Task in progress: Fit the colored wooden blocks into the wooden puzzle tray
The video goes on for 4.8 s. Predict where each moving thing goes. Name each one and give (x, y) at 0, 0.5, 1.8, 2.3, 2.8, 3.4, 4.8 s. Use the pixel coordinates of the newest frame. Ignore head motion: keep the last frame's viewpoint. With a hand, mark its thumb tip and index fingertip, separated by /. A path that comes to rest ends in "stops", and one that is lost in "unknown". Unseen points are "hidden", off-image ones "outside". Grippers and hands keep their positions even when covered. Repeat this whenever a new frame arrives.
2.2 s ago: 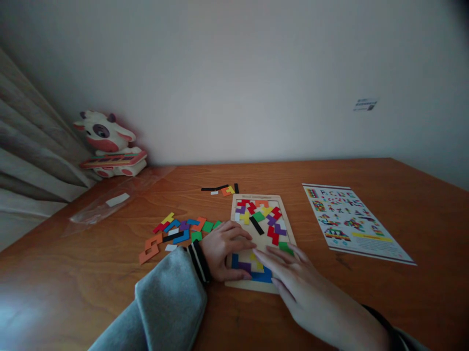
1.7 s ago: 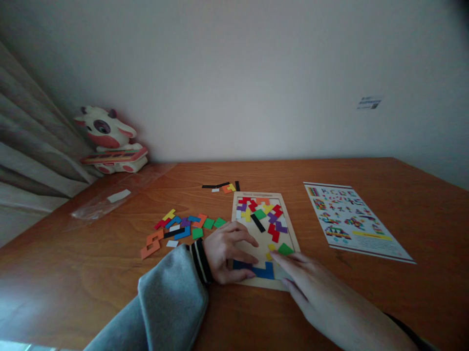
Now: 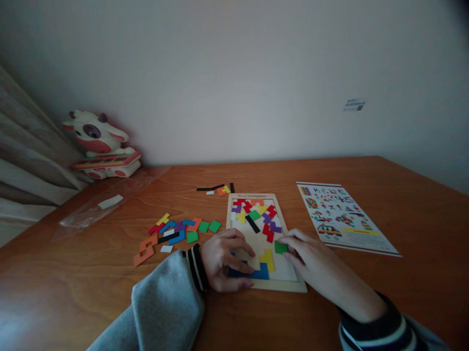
red zigzag block: (269, 233) (257, 237) (255, 237) (255, 230) (273, 236) (280, 266) (276, 275)
green square block: (281, 247) hidden (260, 230) (257, 222) (259, 226) stops
left hand: (251, 288)/(254, 277) (247, 253)/(257, 239) (248, 257)/(259, 247) (247, 262)/(259, 253) (258, 286)/(271, 268) (256, 280)/(267, 269) (255, 280)/(269, 276)
right hand: (287, 250)/(276, 244) (277, 252)/(257, 238) (278, 246)/(261, 229) (273, 252)/(256, 237) (284, 242)/(271, 237) (286, 283)/(275, 285) (275, 264)/(290, 261)

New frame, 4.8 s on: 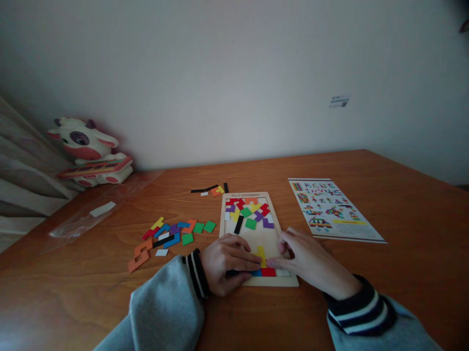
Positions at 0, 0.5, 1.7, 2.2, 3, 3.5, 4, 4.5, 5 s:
yellow T-shaped block: (262, 255) (262, 255) (260, 255) hidden hidden hidden (247, 240) stops
red zigzag block: (270, 270) (272, 268) (272, 268) (268, 248) (259, 237) (270, 255) (269, 255) (271, 262) (275, 259)
purple L-shaped block: (267, 224) (265, 224) (274, 241) (272, 237) (283, 273) stops
left hand: (250, 276)/(263, 271) (244, 253)/(256, 248) (255, 280)/(268, 262) (268, 291)/(274, 260) (262, 273)/(265, 248) (261, 274)/(268, 262) (261, 286)/(267, 281) (262, 291)/(266, 286) (262, 289)/(270, 285)
right hand: (269, 259)/(283, 255) (276, 240)/(263, 231) (281, 242)/(267, 241) (277, 238)/(263, 229) (300, 278)/(277, 279) (281, 254)/(268, 257) (272, 252)/(267, 250) (268, 255)/(272, 253) (277, 250)/(277, 248)

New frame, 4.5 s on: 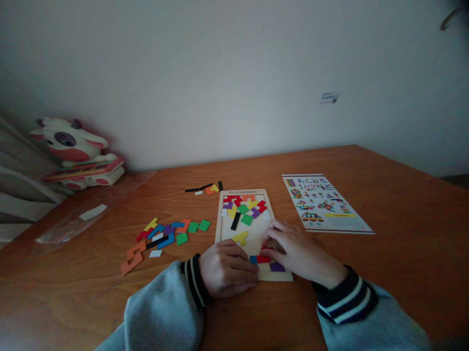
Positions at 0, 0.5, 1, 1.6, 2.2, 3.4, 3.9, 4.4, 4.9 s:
yellow T-shaped block: (241, 238) (241, 238) (241, 238) (241, 238) (241, 238) (241, 235) (259, 225) (262, 223) (257, 223)
green square block: (247, 219) (247, 219) (247, 219) (247, 219) (247, 219) (247, 219) (247, 219) (252, 224) (247, 229)
left hand: (256, 286)/(260, 281) (255, 285)/(264, 280) (255, 283)/(260, 279) (255, 283)/(260, 279) (255, 283)/(261, 280) (237, 247)/(244, 230) (237, 248)/(245, 239) (235, 242)/(242, 234) (236, 244)/(243, 233)
right hand: (262, 251)/(265, 249) (271, 245)/(271, 244) (272, 242)/(271, 242) (264, 247)/(270, 243) (266, 239)/(270, 241) (249, 251)/(242, 243) (263, 237)/(254, 227) (264, 239)/(256, 232) (257, 245)/(248, 239)

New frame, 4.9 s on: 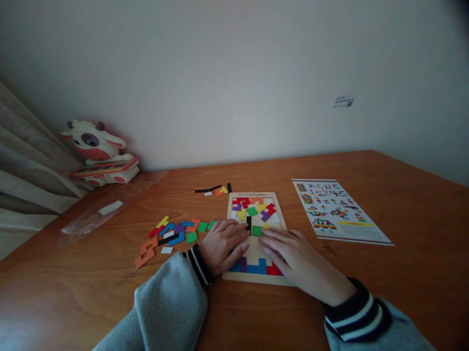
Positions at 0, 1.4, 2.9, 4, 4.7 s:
yellow T-shaped block: (267, 226) (266, 226) (269, 249) (266, 254) (266, 259)
green square block: (257, 231) (253, 258) stops
left hand: (246, 245)/(253, 235) (241, 269)/(257, 269) (246, 265)/(259, 259) (254, 286)/(258, 264) (254, 285)/(257, 264)
right hand: (267, 248)/(257, 242) (275, 243)/(261, 237) (273, 243)/(271, 242) (269, 248)/(270, 247) (270, 255)/(268, 253)

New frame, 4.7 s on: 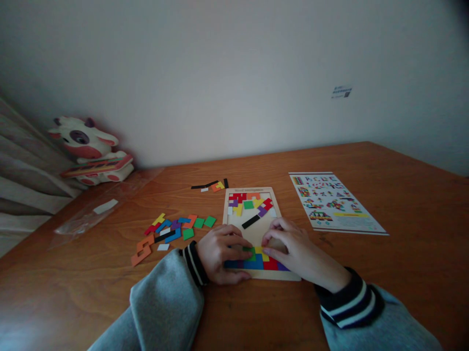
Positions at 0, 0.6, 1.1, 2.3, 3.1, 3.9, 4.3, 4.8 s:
black bar block: (251, 221) (251, 221) (249, 222) (250, 231) (263, 224) stops
green square block: (248, 205) (248, 205) (248, 205) (248, 205) (247, 213) (240, 240) (239, 240) (236, 243)
left hand: (250, 279)/(253, 258) (234, 234)/(241, 225) (236, 232)/(238, 217) (239, 236)/(246, 223) (239, 232)/(242, 216) (227, 248)/(243, 219) (228, 251)/(239, 213) (229, 251)/(239, 214)
right hand: (266, 248)/(264, 246) (266, 242)/(265, 244) (257, 220)/(252, 211) (255, 232)/(258, 230) (252, 227)/(246, 217) (244, 239)/(237, 238) (239, 241)/(240, 234) (236, 239)/(242, 236)

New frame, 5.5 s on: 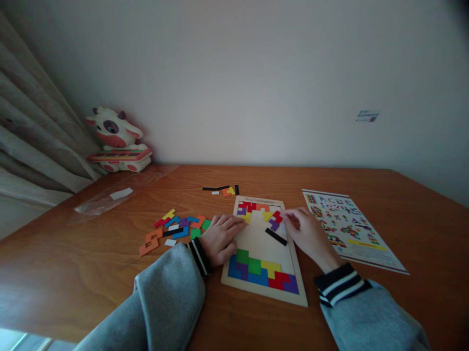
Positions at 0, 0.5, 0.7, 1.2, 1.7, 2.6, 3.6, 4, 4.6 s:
black bar block: (276, 237) (276, 235) (276, 237) (275, 241) (274, 241) (245, 237) (236, 235) (235, 235) hidden
small purple angled block: (274, 225) (273, 227) (269, 228) (264, 225) (264, 225) (264, 225) (268, 228) stops
left hand: (236, 249)/(251, 224) (241, 244)/(252, 226) (245, 250)/(255, 234) (244, 239)/(250, 228) (244, 241)/(253, 234) (238, 229)/(250, 228) (236, 243)/(240, 243) (236, 244)/(243, 243) (241, 254)/(252, 253)
right hand: (283, 216)/(280, 216) (267, 235)/(266, 222) (268, 237)/(261, 223) (275, 244)/(271, 227) (271, 240)/(268, 237) (254, 246)/(248, 244) (260, 243)/(250, 237) (274, 225)/(265, 220) (269, 233)/(260, 225)

